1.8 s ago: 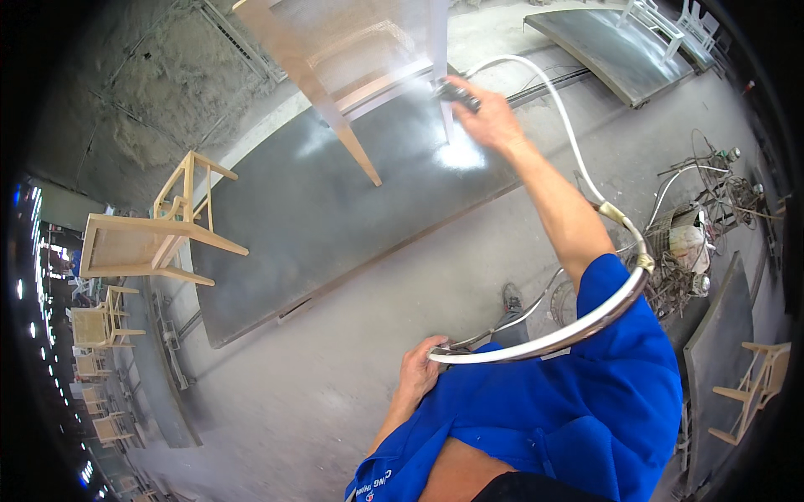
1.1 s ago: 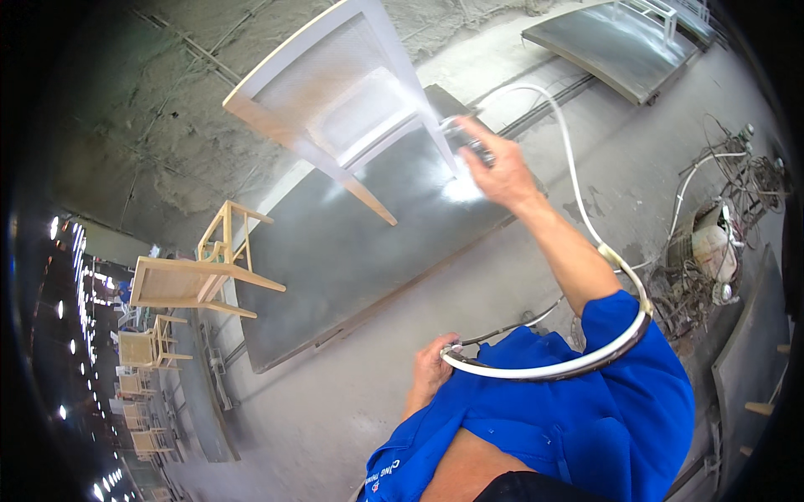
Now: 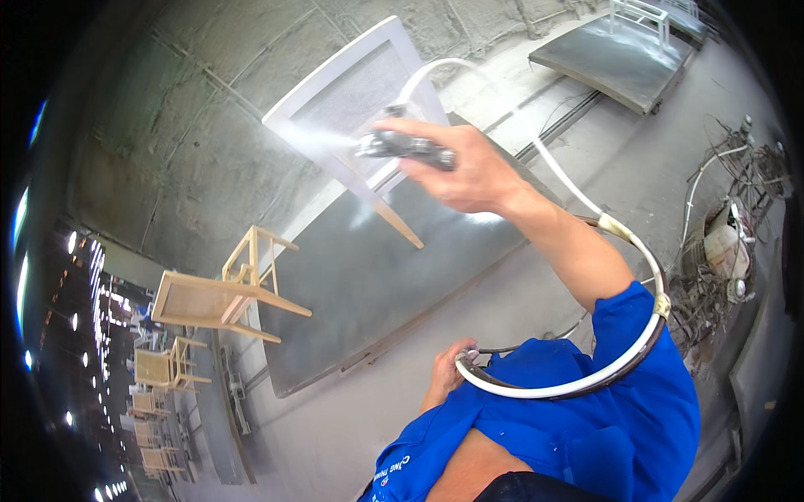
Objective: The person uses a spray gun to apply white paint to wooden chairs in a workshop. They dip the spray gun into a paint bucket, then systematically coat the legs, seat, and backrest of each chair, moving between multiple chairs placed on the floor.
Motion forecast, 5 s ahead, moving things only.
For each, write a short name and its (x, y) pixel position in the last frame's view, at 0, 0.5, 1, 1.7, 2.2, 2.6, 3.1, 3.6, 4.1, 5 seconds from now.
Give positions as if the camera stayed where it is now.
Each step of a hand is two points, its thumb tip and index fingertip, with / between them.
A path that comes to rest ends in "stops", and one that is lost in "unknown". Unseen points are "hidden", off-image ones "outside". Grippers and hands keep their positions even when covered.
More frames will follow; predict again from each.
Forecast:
metal spray gun: (404, 147) hidden hidden (416, 232) (473, 232) (425, 198) (386, 277) (367, 274) (266, 236) (313, 201)
white and brown spray hose bundle: (622, 364) (641, 313) (708, 305) (581, 260) (546, 375) (498, 397) (472, 391) (369, 410) (290, 442) (319, 340)
left hand: (473, 353)/(470, 341) (472, 352)/(471, 342) (490, 341)/(489, 324) (472, 403)/(467, 391) (424, 406)/(420, 398) (398, 376)/(398, 367) (387, 353)/(389, 345) (343, 344)/(346, 339) (348, 346)/(355, 343) (314, 361)/(317, 351)
right hand: (409, 155)/(385, 118) outside (258, 35)/(263, 32) (431, 234)/(409, 238) (468, 240)/(469, 222) (424, 207)/(419, 183) (395, 291)/(378, 271) (370, 294)/(363, 270) (276, 251)/(258, 226) (309, 208)/(315, 191)

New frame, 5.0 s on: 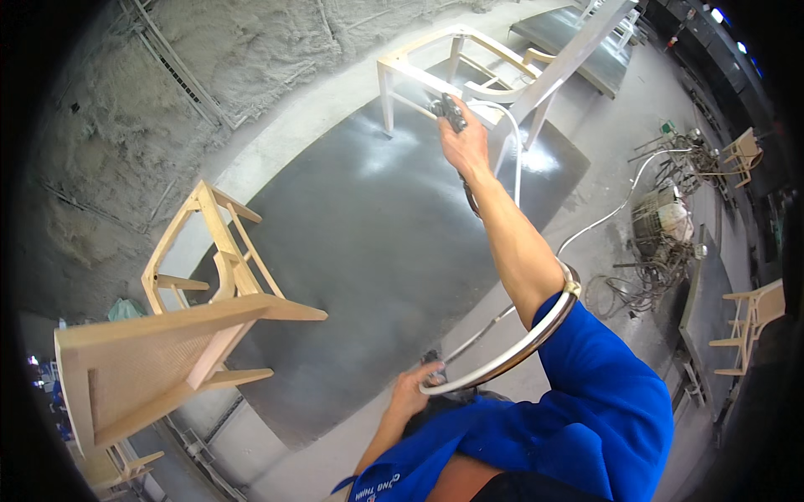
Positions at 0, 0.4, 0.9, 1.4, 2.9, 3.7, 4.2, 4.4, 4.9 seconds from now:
metal spray gun: (448, 112) (418, 126) (411, 162) (513, 233) (642, 201) (669, 194) (687, 192) (672, 178) (691, 88)
wooden cane-back chair, painted white: (496, 78) (496, 78) (496, 78) (496, 78) (513, 93) (484, 103) (482, 118) (507, 101) (501, 80)
white and brown spray hose bundle: (540, 333) (466, 304) (457, 317) (518, 416) (700, 208) (717, 197) (741, 274) (731, 268) (744, 195)
left hand: (440, 381)/(443, 365) (432, 398)/(433, 388) (429, 410)/(430, 399) (436, 394)/(441, 381) (401, 63)/(395, 67) (328, 140)/(314, 156) (471, 282)/(473, 298) (501, 250)/(510, 260) (512, 231)/(520, 241)
right hand: (444, 120)/(451, 97) (408, 129)/(421, 116) (405, 168)/(419, 150) (504, 238)/(522, 219) (642, 209)/(638, 190) (668, 202)/(664, 185) (688, 205)/(687, 181) (672, 191)/(669, 169) (689, 99)/(691, 77)

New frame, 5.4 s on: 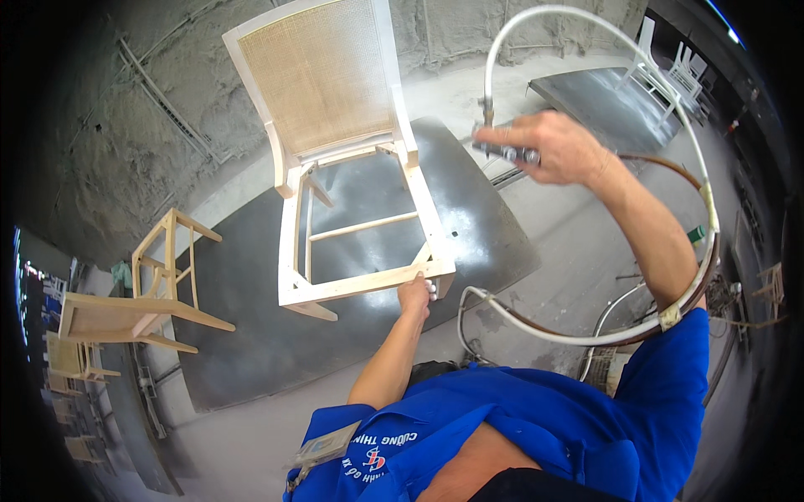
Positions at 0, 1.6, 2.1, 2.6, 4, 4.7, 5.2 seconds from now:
metal spray gun: (502, 148) hidden outside (351, 25) (355, 157) (455, 265) (514, 308)
wooden cane-back chair, painted white: (352, 169) (304, 208) (304, 208) (304, 208) (304, 208) (321, 221) (377, 173)
white and brown spray hose bundle: (647, 329) outside (579, 500) (577, 473) (523, 427) (491, 464) (586, 423)
left hand: (419, 271)/(426, 278) (444, 357)/(447, 350) (418, 360)/(420, 353) (411, 360)/(411, 352) (370, 370)/(365, 364) (372, 307)/(374, 300) (344, 269)/(352, 255)
right hand: (515, 158)/(477, 137) outside outside (343, 32)/(353, 38) (343, 169)/(347, 158) (446, 282)/(446, 242) (510, 321)/(512, 293)

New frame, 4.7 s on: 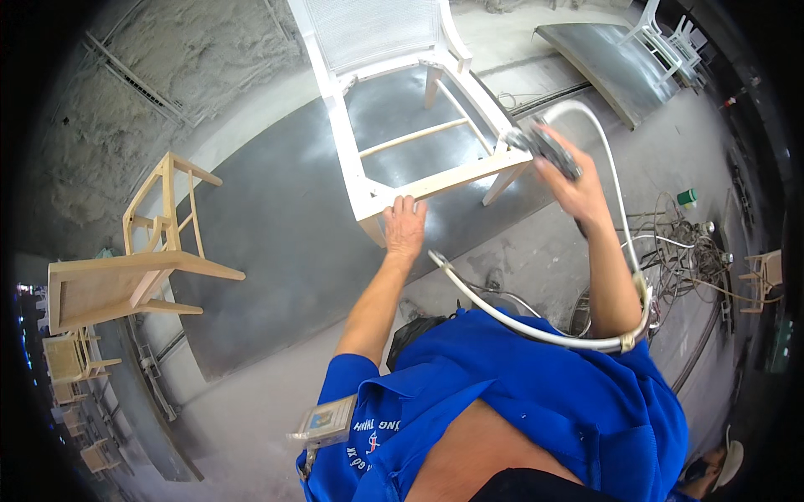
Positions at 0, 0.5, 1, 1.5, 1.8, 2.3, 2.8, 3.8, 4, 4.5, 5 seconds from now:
metal spray gun: (544, 148) (569, 207) (432, 144) (403, 106) (423, 145) (428, 98) (464, 142) (453, 88) (469, 111) (471, 74) (485, 71)
wooden cane-back chair, painted white: (404, 103) (444, 71) (336, 52) (305, 40) (306, 39) (312, 28) (329, 33) (380, 45) (396, 42) (411, 45) (431, 42)
white and brown spray hose bundle: (597, 344) (648, 309) (491, 263) (424, 246) (455, 283) (445, 252) (449, 275) (481, 258) (514, 267) (457, 254) (434, 230)
left hand: (420, 218)/(422, 209) (392, 176)/(402, 160) (330, 2)/outside outside outside outside outside (368, 13)/(357, 14) (377, 13)/(366, 13) (398, 37)/(396, 21) (415, 43)/(413, 30)
right hand: (537, 164)/(533, 128) (567, 219)/(566, 193) (430, 149)/(431, 134) (404, 106)/(402, 101) (418, 146)/(420, 136) (422, 103)/(431, 90) (457, 139)/(468, 137) (452, 92)/(449, 79) (467, 113)/(463, 94) (462, 77)/(472, 65) (480, 72)/(491, 70)

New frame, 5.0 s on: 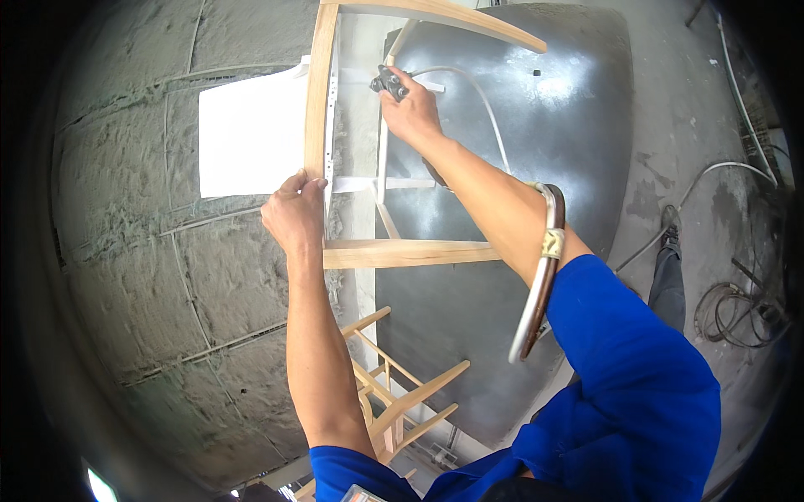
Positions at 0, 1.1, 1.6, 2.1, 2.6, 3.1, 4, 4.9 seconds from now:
metal spray gun: (389, 84) (613, 146) (738, 158) hidden (693, 13) hidden (606, 121) (665, 301)
wooden cane-back chair, painted white: (329, 144) (340, 108) (395, 108) (373, 127) stops
white and brown spray hose bundle: (543, 282) (641, 428) (737, 401) hidden hidden hidden hidden hidden
left hand: (318, 184)/(302, 176) (349, 146)/(333, 145) (406, 183)/(391, 181) (563, 215)/(569, 201) (615, 307)/(619, 288) (738, 194)/(731, 180) (771, 339)/(768, 339) (638, 419)/(632, 420)
right hand: (387, 96)/(392, 72) (610, 179)/(612, 124) (737, 174)/(730, 130) unknown

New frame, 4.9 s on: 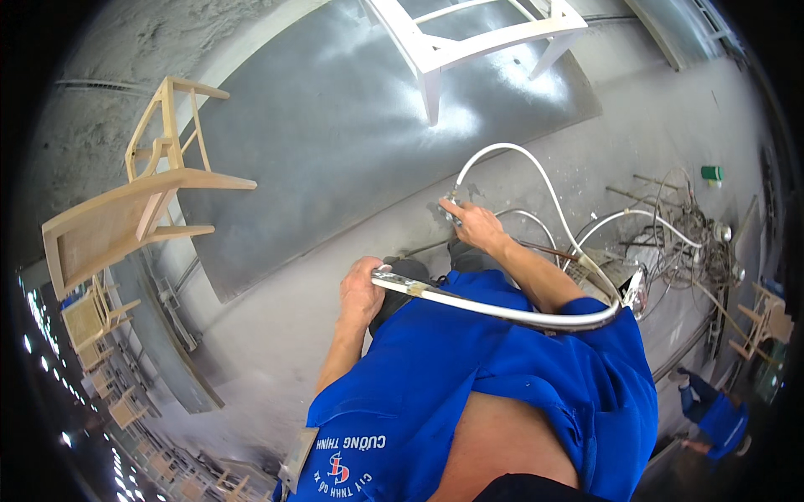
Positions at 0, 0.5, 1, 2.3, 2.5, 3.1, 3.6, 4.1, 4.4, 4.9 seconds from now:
metal spray gun: (451, 211) (449, 219) (358, 65) hidden outside outside outside outside outside outside
white and brown spray hose bundle: (553, 320) (392, 372) (322, 279) (369, 211) (544, 269) (713, 144) (591, 76) (768, 157) (752, 152) (702, 76)
left hand: (387, 270)/(382, 268) (302, 269)/(300, 265) (236, 296)/(235, 291) (261, 270)/(260, 265) (284, 245)/(282, 240) (392, 231)/(390, 219) (416, 290)/(407, 279) (540, 218)/(540, 206) (571, 213)/(575, 197) (599, 191)/(600, 178)
right hand: (460, 226)/(444, 200) (440, 226)/(451, 196) (346, 70)/(365, 51) unknown

